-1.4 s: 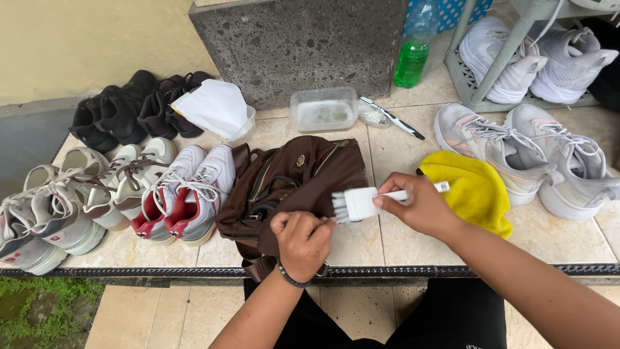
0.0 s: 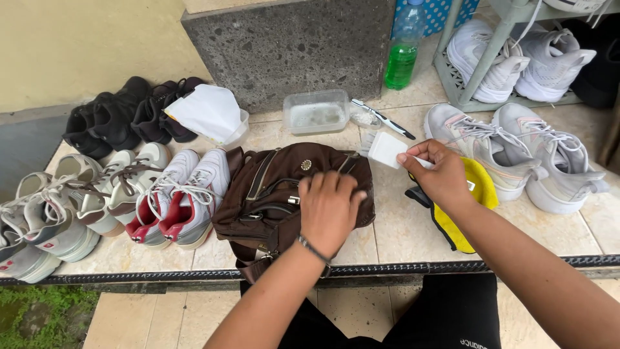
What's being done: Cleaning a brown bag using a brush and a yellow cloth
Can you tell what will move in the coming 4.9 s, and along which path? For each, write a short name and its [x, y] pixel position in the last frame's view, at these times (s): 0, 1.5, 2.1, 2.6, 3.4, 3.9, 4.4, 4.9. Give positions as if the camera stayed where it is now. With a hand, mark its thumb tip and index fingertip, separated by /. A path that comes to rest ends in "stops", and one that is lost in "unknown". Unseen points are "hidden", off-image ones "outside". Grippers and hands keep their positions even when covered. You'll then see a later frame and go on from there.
white scrub brush: [412, 161] [380, 179] [407, 168] [390, 178] [416, 144] [398, 141] [388, 164] [398, 161]
left hand: [361, 196]/[352, 187] [309, 173]/[307, 186] [307, 172]/[306, 185] [309, 173]/[307, 185] [301, 173]/[301, 189] [303, 174]/[302, 190] [308, 170]/[308, 186] [314, 170]/[315, 186]
right hand: [402, 157]/[409, 154] [376, 185]/[371, 173] [399, 173]/[401, 163] [382, 186]/[380, 171] [404, 144]/[408, 134] [387, 139]/[390, 129] [377, 167]/[376, 156] [388, 165]/[386, 153]

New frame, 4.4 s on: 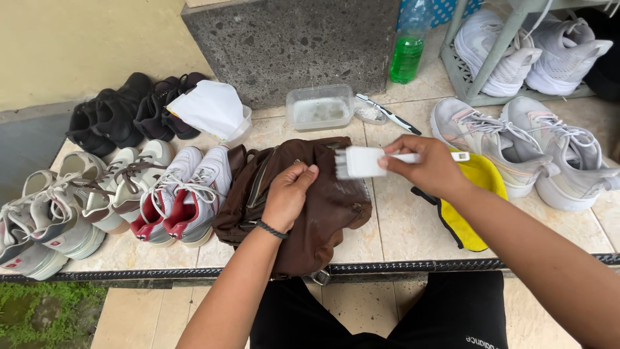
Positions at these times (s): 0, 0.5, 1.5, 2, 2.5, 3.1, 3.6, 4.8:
white scrub brush: [395, 160] [405, 157] [390, 145] [379, 141] [379, 142] [380, 184] [409, 166] [430, 151]
left hand: [313, 166]/[313, 183] [319, 166]/[320, 182] [309, 168]/[311, 184] [309, 168]/[311, 185] [309, 168]/[311, 184] [314, 166]/[315, 181] [332, 180]/[327, 184] [319, 200]/[320, 191]
right hand: [384, 163]/[382, 152] [395, 161]/[393, 149] [381, 147]/[380, 136] [369, 146]/[368, 133] [370, 145]/[370, 131] [368, 190]/[366, 179] [402, 166]/[400, 155] [419, 155]/[419, 144]

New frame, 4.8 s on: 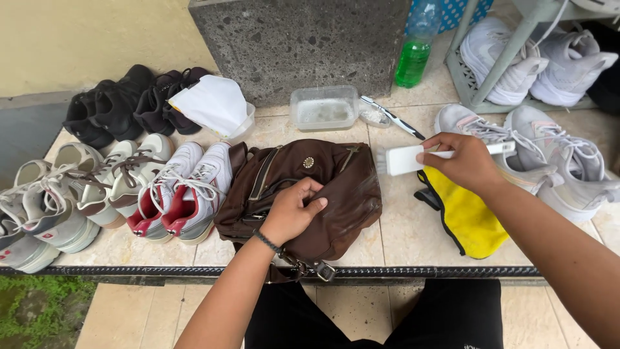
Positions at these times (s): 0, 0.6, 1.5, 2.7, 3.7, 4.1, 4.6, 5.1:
white scrub brush: [436, 156] [366, 106] [357, 111] [353, 105] [404, 189] [397, 191] [412, 176] [415, 164]
left hand: [324, 201]/[325, 192] [336, 194]/[338, 183] [338, 192]/[340, 183] [334, 193]/[336, 183] [337, 191]/[330, 190] [331, 191]/[327, 199] [329, 194]/[326, 203] [326, 192]/[326, 201]
right hand: [425, 159]/[426, 149] [359, 108]/[358, 102] [351, 109]/[349, 109] [349, 106]/[346, 101] [396, 200]/[397, 189] [390, 199]/[390, 189] [400, 182]/[404, 175] [403, 168]/[406, 162]

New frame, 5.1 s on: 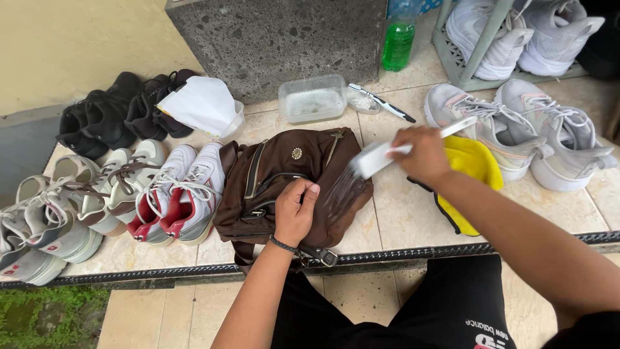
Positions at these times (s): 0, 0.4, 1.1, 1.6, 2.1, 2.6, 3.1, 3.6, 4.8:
white scrub brush: [403, 149] [377, 171] [408, 133] [412, 131] [398, 132] [373, 144] [365, 169] [366, 170] [389, 161]
left hand: [315, 185]/[316, 194] [314, 184]/[315, 193] [305, 181]/[309, 189] [303, 183]/[309, 194] [303, 185]/[310, 192] [298, 188]/[307, 190] [296, 193]/[306, 188] [304, 195]/[308, 197] [304, 193]/[307, 194]
right hand: [392, 154]/[394, 148] [367, 181]/[368, 173] [394, 137]/[399, 129] [398, 135]/[405, 128] [387, 136]/[391, 129] [364, 149]/[362, 144] [355, 177]/[359, 167] [354, 174]/[356, 168] [380, 169]/[382, 162]

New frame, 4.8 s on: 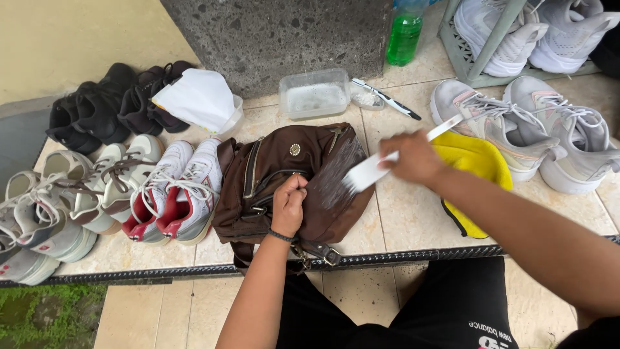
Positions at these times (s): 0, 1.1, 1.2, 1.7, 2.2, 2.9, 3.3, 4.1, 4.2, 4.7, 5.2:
white scrub brush: [391, 159] [401, 156] [395, 165] [405, 149] [385, 157] [407, 189] [384, 174] [406, 171] [403, 160] [406, 154] [399, 165]
left hand: [304, 190]/[306, 192] [342, 156]/[331, 153] [350, 147]/[333, 142] [330, 150]/[328, 157] [326, 150]/[327, 156] [318, 144]/[319, 154] [321, 147]/[323, 156] [328, 153]/[329, 159] [327, 155]/[329, 159] [327, 178]/[326, 177] [308, 214]/[303, 186]
right hand: [382, 167]/[384, 160] [393, 154]/[396, 141] [390, 161]/[391, 149] [398, 153]/[388, 143] [379, 161]/[367, 148] [404, 195]/[392, 183] [377, 176]/[366, 164] [402, 176]/[390, 165] [396, 158]/[384, 147] [403, 157]/[391, 147] [391, 163]/[378, 152]

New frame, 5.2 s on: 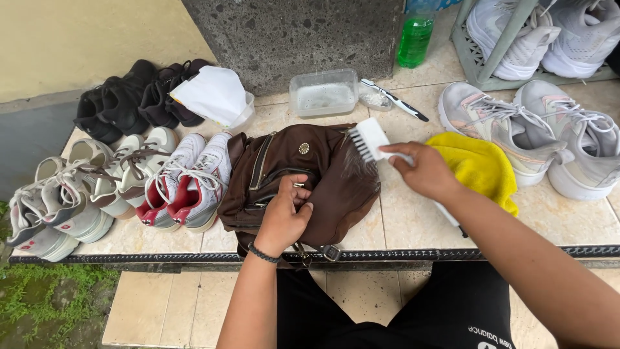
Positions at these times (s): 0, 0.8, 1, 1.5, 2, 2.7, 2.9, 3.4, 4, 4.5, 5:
white scrub brush: [399, 163] [378, 184] [386, 173] [385, 203] [375, 226] [417, 150] [389, 174] [391, 171] [419, 149] [435, 138] [388, 160]
left hand: [308, 207]/[305, 180] [306, 209]/[290, 183] [305, 208]/[289, 184] [303, 206]/[292, 185] [301, 208]/[295, 189] [340, 212]/[341, 211] [340, 211]/[340, 219] [335, 212]/[334, 224] [337, 213]/[338, 225] [321, 224]/[302, 197] [294, 219]/[302, 219]
right hand: [391, 161]/[379, 150] [371, 183]/[357, 175] [384, 174]/[369, 160] [381, 207]/[371, 193] [375, 228]/[364, 213] [403, 157]/[404, 140] [380, 183]/[376, 170] [379, 179]/[374, 164] [406, 155]/[403, 142] [417, 141]/[428, 141] [379, 165]/[370, 155]

